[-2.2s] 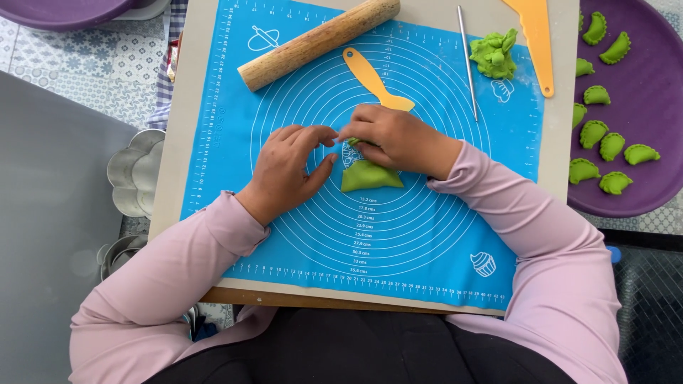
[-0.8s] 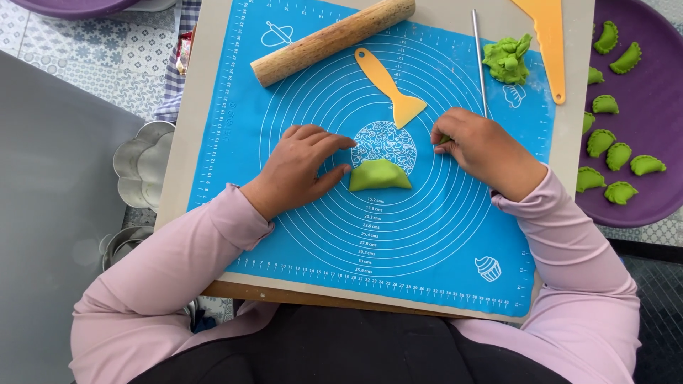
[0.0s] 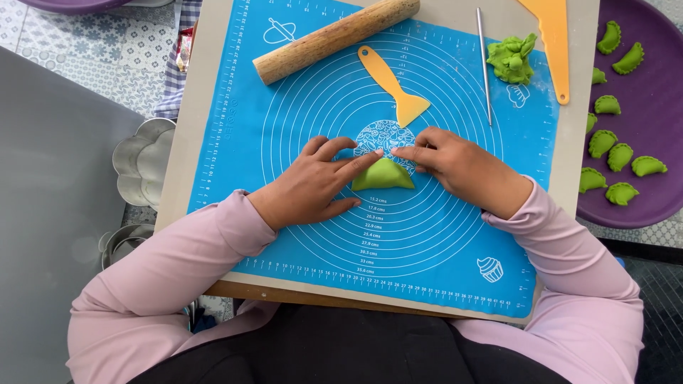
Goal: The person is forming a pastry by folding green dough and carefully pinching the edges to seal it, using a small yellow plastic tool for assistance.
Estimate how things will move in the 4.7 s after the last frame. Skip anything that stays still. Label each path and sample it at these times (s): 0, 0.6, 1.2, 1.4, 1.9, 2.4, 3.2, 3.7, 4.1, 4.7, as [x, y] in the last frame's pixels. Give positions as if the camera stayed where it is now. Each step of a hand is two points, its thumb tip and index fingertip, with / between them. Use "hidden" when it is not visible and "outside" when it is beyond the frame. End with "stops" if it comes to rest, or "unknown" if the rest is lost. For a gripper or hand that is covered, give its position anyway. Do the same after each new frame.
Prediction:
green half-moon pastry: [383, 176] [383, 176] [383, 176] [383, 176] [383, 176] [371, 180] [386, 165] [406, 157] [385, 188] [403, 243]
small green dough scrap: [428, 148] [412, 163] [526, 63] [523, 67] hidden hidden hidden hidden hidden hidden
left hand: [358, 198]/[382, 153] [359, 202]/[380, 152] [362, 199]/[379, 153] [361, 199]/[379, 153] [363, 195]/[376, 151] [364, 207]/[379, 158] [353, 174]/[356, 126] [396, 210]/[382, 156] [405, 198]/[412, 180] [418, 255]/[421, 258]
right hand: [418, 165]/[401, 160] [412, 169]/[402, 160] [524, 68]/[526, 47] [521, 70]/[523, 54] [476, 84]/[486, 60] [368, 203]/[366, 176] [383, 170]/[376, 156] [402, 172]/[409, 143] [395, 190]/[386, 176] [377, 214]/[374, 208]

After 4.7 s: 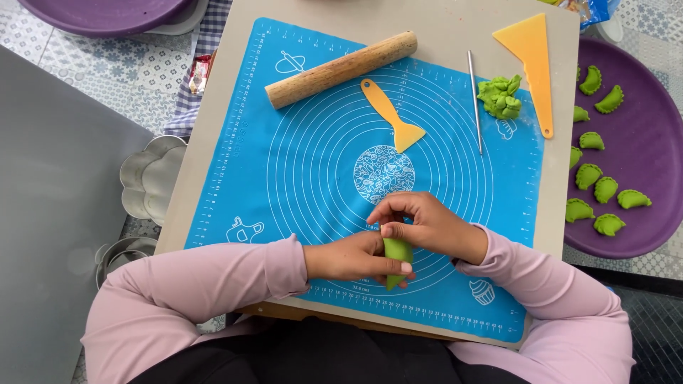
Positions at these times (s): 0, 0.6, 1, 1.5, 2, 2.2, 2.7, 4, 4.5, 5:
green half-moon pastry: [398, 259] [396, 240] [396, 248] [388, 227] [382, 215] [385, 218] [382, 214] [384, 209] stops
left hand: [412, 271]/[414, 274] [409, 253]/[414, 252] [405, 261]/[412, 255] [398, 245]/[405, 218] [393, 226]/[400, 209] [394, 230]/[400, 207] [397, 228]/[398, 199] [395, 221]/[399, 203] [394, 217]/[396, 194] [392, 220]/[395, 194]
right hand: [373, 229]/[371, 225] [397, 227]/[371, 201] [382, 236]/[383, 235] [387, 213]/[387, 219] [388, 213]/[384, 189] [390, 201]/[388, 204] [388, 202]/[385, 201] [393, 192]/[391, 190] [397, 189]/[388, 178] [398, 188]/[396, 189]

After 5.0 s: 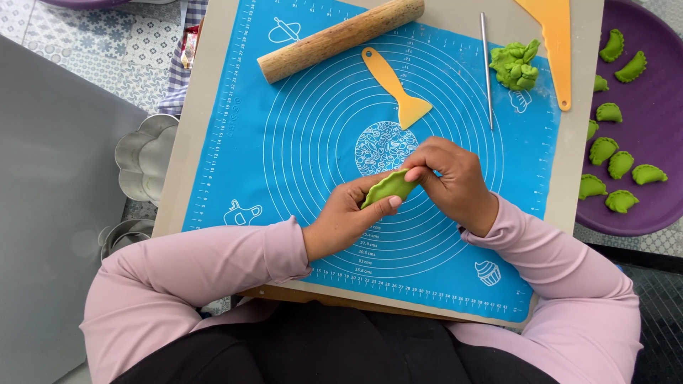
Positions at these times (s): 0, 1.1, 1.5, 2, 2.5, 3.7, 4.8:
right hand: [403, 169]/[401, 170] [407, 164]/[429, 183] [424, 169]/[420, 178] [424, 175]/[400, 158] [412, 176]/[399, 162] [420, 179]/[398, 164] [397, 184]/[394, 177]

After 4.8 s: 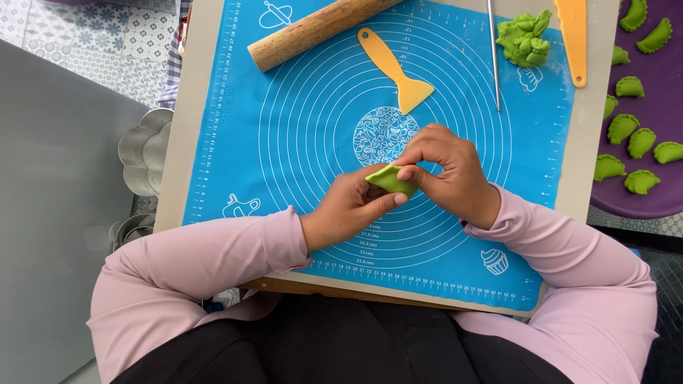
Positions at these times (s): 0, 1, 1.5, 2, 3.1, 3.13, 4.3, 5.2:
green half-moon pastry: [393, 181] [400, 188] [406, 195] [405, 202] [406, 201] [406, 202] [390, 197] [391, 185]
left hand: [400, 198]/[405, 175] [404, 206]/[406, 194] [410, 215]/[409, 200] [410, 220]/[409, 206] [411, 221]/[410, 202] [411, 220]/[410, 202] [410, 205]/[412, 194] [400, 194]/[409, 171]
right hand: [394, 173]/[393, 165] [410, 184]/[384, 153] [397, 184]/[394, 177] [390, 191]/[395, 192] [392, 193]/[394, 185] [392, 197]/[393, 187] [389, 194]/[395, 182] [392, 174]/[398, 168]

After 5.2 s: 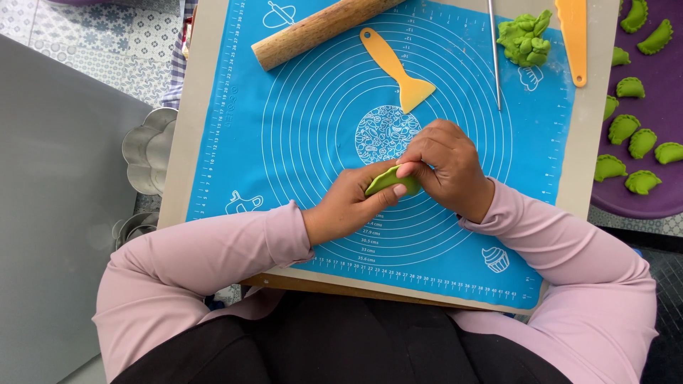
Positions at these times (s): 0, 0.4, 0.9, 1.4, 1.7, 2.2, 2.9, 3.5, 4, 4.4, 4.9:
green half-moon pastry: [392, 181] [389, 172] [391, 173] [391, 171] [390, 165] [384, 159] [383, 155] [380, 149] [380, 149] [388, 155] [390, 149]
left hand: [401, 190]/[410, 168] [398, 183]/[404, 151] [398, 185]/[400, 151] [399, 184]/[402, 151] [397, 175]/[403, 148] [392, 167]/[398, 143] [390, 164]/[394, 137] [381, 158]/[388, 132] [376, 159]/[385, 127] [379, 167]/[386, 124] [366, 150]/[381, 121]
right hand: [393, 171]/[399, 165] [403, 162]/[399, 149] [403, 163]/[397, 152] [401, 157]/[404, 155] [405, 148]/[402, 146] [407, 152]/[398, 137] [409, 137]/[403, 141] [417, 144]/[403, 146] [440, 163]/[393, 120] [397, 167]/[382, 124] [394, 161]/[379, 145]

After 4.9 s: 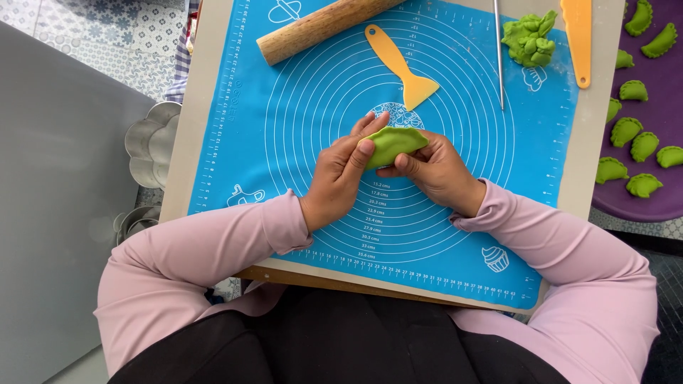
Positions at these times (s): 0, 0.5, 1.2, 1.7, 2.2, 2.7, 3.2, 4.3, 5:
green half-moon pastry: [393, 145] [408, 126] [401, 129] [400, 130] [404, 124] [406, 123] [403, 126] [396, 134] [392, 144]
left hand: [369, 145]/[384, 116] [380, 135]/[376, 118] [385, 133]/[380, 108] [377, 125]/[376, 92] [370, 124]/[380, 123] [374, 118]/[374, 110] [382, 127]/[376, 114] [384, 133]/[378, 106] [387, 137]/[390, 105]
right hand: [396, 157]/[381, 140] [418, 137]/[408, 120] [405, 142]/[403, 120] [403, 139]/[399, 120] [409, 134]/[405, 117] [410, 130]/[406, 115] [409, 133]/[405, 117] [400, 143]/[395, 122] [390, 154]/[386, 129]

